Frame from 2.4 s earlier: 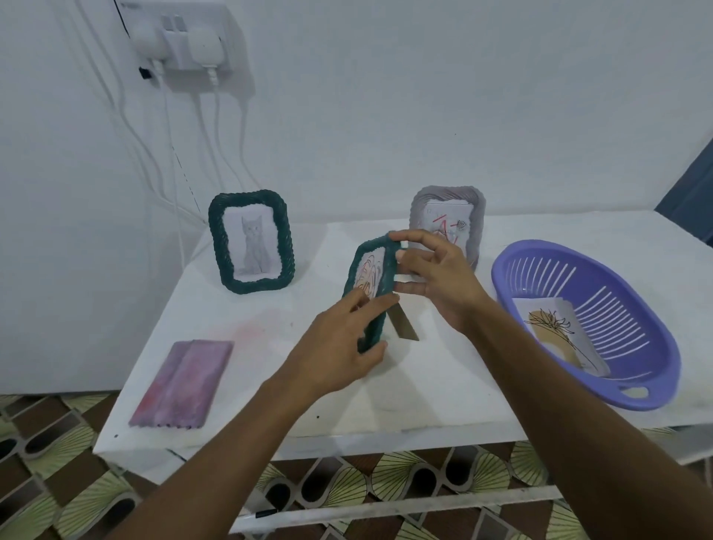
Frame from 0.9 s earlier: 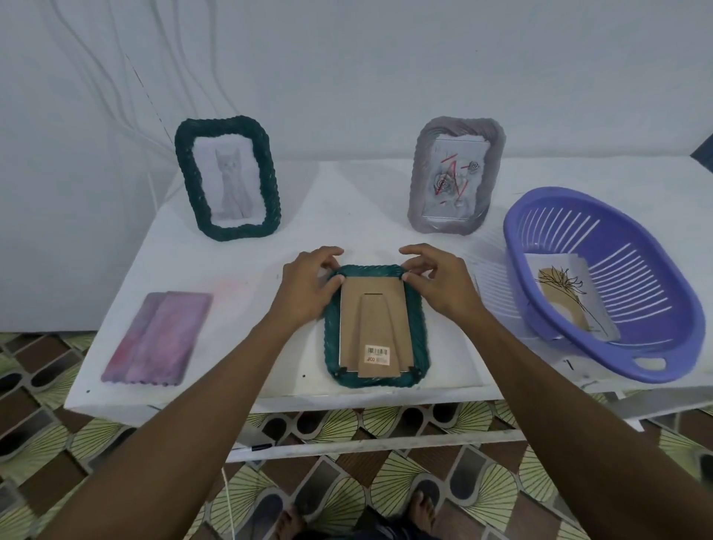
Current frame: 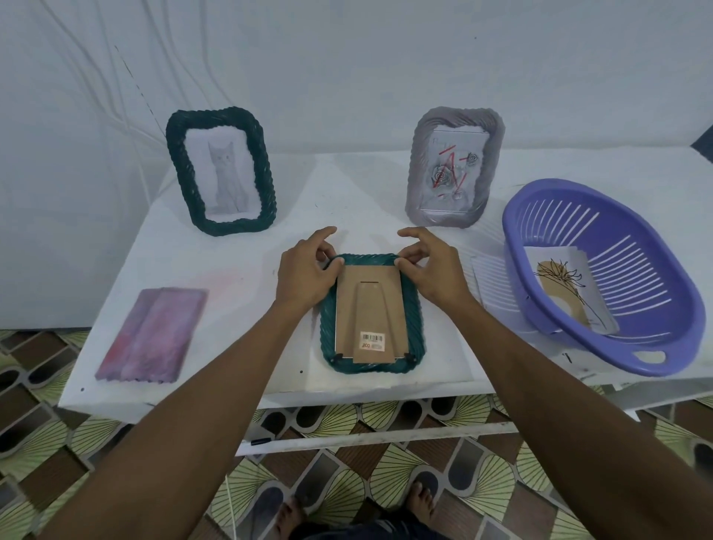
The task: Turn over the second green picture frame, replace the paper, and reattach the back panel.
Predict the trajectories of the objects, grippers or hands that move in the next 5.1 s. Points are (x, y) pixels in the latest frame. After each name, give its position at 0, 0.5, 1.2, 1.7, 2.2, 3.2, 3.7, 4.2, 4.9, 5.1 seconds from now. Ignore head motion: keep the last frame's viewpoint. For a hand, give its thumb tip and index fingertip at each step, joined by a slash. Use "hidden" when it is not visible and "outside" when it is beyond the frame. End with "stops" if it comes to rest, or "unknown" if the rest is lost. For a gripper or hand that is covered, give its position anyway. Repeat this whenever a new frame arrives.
brown cardboard back panel: (371, 313) (371, 313) (371, 313) (371, 313) (373, 314) (340, 284) (266, 315) (259, 317) stops
white paper sheet: hidden hidden hidden hidden hidden (370, 310) (370, 310) (370, 310) (358, 301) (376, 294)
left hand: (341, 259)/(335, 229) (340, 355)/(339, 330) (342, 371)/(341, 351) (343, 371)/(343, 353) (379, 317)/(368, 283) (352, 295)/(333, 254) (278, 324)/(271, 294) (351, 305)/(328, 281) (337, 294)/(326, 241) (354, 280)/(365, 248)
right hand: (397, 260)/(399, 235) (416, 337)/(412, 323) (407, 373)/(404, 351) (407, 371)/(402, 352) (413, 322)/(407, 316) (410, 301)/(404, 288) (410, 301)/(405, 289) (411, 303)/(406, 291) (411, 298)/(408, 282) (437, 283)/(433, 259)

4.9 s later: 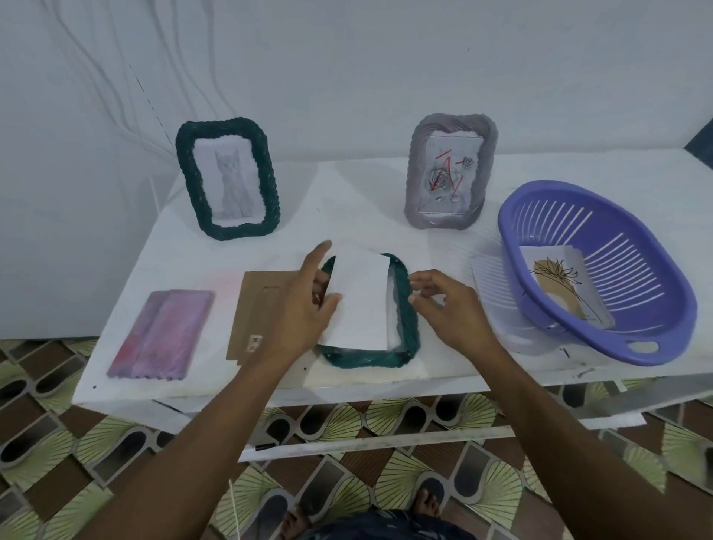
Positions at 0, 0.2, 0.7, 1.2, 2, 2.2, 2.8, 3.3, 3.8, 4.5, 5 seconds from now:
white paper sheet: (359, 298) (375, 291) (471, 279) (510, 295) (501, 299) stops
paper with flower print: (563, 285) (563, 285) (563, 285) (563, 285) (563, 285) (563, 285) (557, 285) (572, 249) (396, 278) (367, 303) (367, 300)
purple plastic basket: (596, 271) (596, 271) (600, 268) (627, 261) (604, 268) (593, 271) stops
left hand: (339, 293)/(328, 242) (355, 278)/(365, 247) (448, 278)/(453, 250) (498, 289)/(493, 258) (502, 297)/(487, 267) (500, 261)/(487, 238) (535, 256)/(521, 230) (528, 228)/(502, 184) (370, 269)/(373, 248) (353, 305)/(346, 274) (349, 308)/(344, 276)
right hand: (410, 297)/(408, 280) (435, 280)/(430, 257) (522, 268)/(510, 242) (582, 240)/(568, 219) (521, 279)/(510, 252) (545, 262)/(538, 239) (527, 283)/(535, 252) (563, 230)/(565, 197) (421, 275)/(415, 262) (394, 305)/(392, 285) (394, 303)/(392, 279)

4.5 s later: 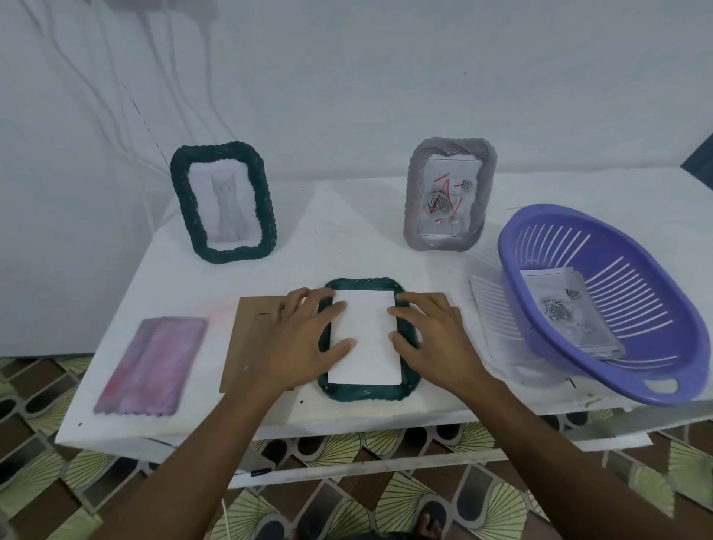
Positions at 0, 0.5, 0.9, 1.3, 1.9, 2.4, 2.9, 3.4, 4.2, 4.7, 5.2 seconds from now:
brown cardboard back panel: (256, 341) (256, 341) (256, 341) (256, 341) (262, 344) (348, 313) (366, 329) (367, 330) (366, 341) stops
paper with flower print: (365, 337) (366, 334) (364, 334) (363, 357) (363, 357) (363, 357) hidden hidden hidden hidden hidden
left hand: (351, 335)/(344, 300) (347, 337)/(342, 302) (346, 336)/(341, 300) (325, 316)/(315, 282) (275, 353)/(248, 319) (364, 322)/(333, 287) (340, 324)/(337, 296) (341, 326)/(337, 299) (344, 336)/(338, 314) (334, 297)/(331, 277) (337, 296)/(339, 287)
right hand: (394, 333)/(391, 311) (393, 330)/(391, 304) (394, 329)/(391, 304) (393, 325)/(391, 293) (393, 322)/(394, 292) (381, 293)/(377, 279) (400, 304)/(394, 292) (400, 303)/(394, 290) (393, 322)/(387, 311) (394, 296)/(390, 283) (388, 293)/(385, 282)

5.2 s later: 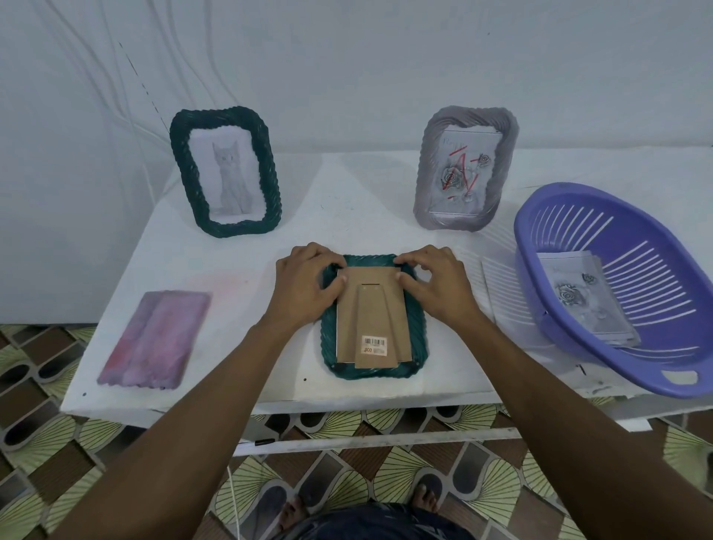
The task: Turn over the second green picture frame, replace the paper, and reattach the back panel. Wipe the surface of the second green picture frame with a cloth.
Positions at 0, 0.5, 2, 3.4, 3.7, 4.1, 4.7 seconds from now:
green woven picture frame: (373, 316) (373, 315) (325, 315) (257, 301) (327, 298) (349, 312) (352, 309)
brown cardboard back panel: (373, 316) (372, 316) (326, 315) hidden hidden hidden hidden
paper with flower print: hidden hidden hidden (250, 306) (322, 302) (347, 313) (350, 315)
pink folded cloth: (156, 338) (156, 338) (156, 338) (156, 338) (156, 338) (156, 338) (167, 327)
left hand: (343, 275)/(345, 265) (341, 289)/(339, 267) (299, 317)/(302, 294) (226, 289)/(237, 260) (287, 302)/(294, 271) (310, 317)/(309, 292) (191, 340)/(178, 305)
right hand: (396, 272)/(393, 261) (407, 285)/(404, 269) (387, 320)/(383, 301) (319, 308)/(316, 287) (361, 298)/(362, 273) (380, 310)/(384, 287) (383, 309)/(386, 290)

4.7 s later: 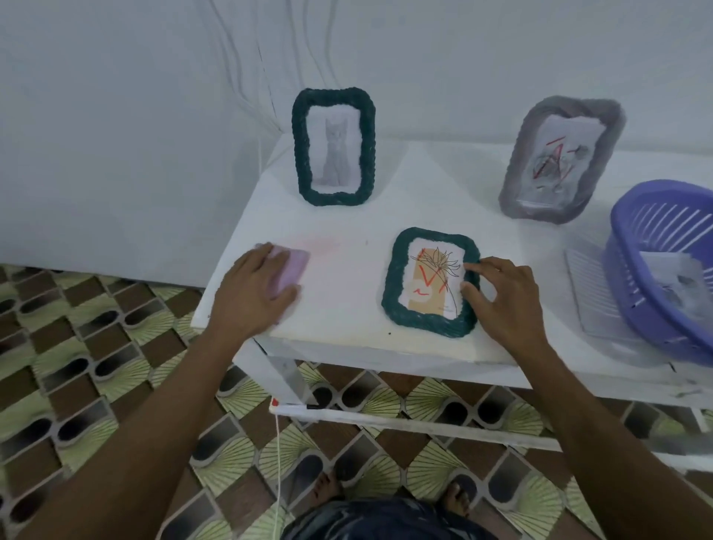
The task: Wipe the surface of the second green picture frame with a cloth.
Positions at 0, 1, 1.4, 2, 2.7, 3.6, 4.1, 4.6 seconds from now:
pink folded cloth: (273, 273) (418, 263) (421, 272) (435, 277) (443, 251) (413, 278) (306, 253) (308, 253)
left hand: (296, 284)/(283, 257) (409, 283)/(421, 269) (409, 292)/(420, 276) (421, 301)/(433, 278) (426, 272)/(435, 261) (398, 298)/(414, 296) (309, 267)/(306, 256) (319, 273)/(318, 245)
right hand: (464, 283)/(467, 267) (463, 286)/(466, 267) (463, 285)/(465, 264) (464, 304)/(466, 268) stops

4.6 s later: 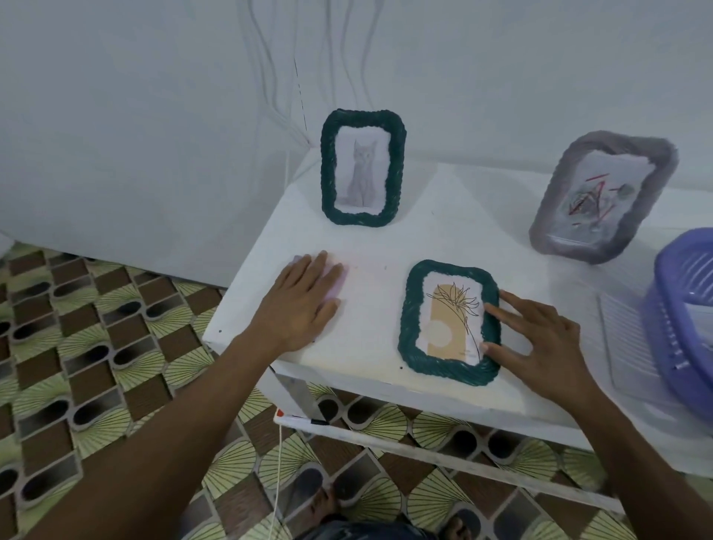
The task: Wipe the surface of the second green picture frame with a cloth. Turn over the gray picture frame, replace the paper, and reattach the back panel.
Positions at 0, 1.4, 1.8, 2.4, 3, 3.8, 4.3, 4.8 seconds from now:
green woven picture frame: (450, 322) (489, 187) (486, 179) stops
paper with flower print: (450, 318) (482, 192) (482, 183) stops
pink folded cloth: (323, 281) (302, 297) stops
gray woven picture frame: (602, 197) (602, 197) (602, 197) (602, 197) (596, 198) (565, 220) (477, 259) (466, 249)
left hand: (333, 297)/(335, 266) (449, 202)/(472, 171) (453, 199)/(476, 159) (439, 203)/(470, 161) (513, 202)/(537, 177) (534, 245)/(549, 214) (475, 302)/(480, 253) (479, 312)/(497, 265)
right hand: (485, 345)/(487, 305) (526, 203)/(526, 176) (520, 193)/(523, 164) (515, 200)/(515, 170) (633, 161)/(628, 142) (657, 193)/(659, 166) (542, 234)/(542, 206) (525, 229)/(526, 196)

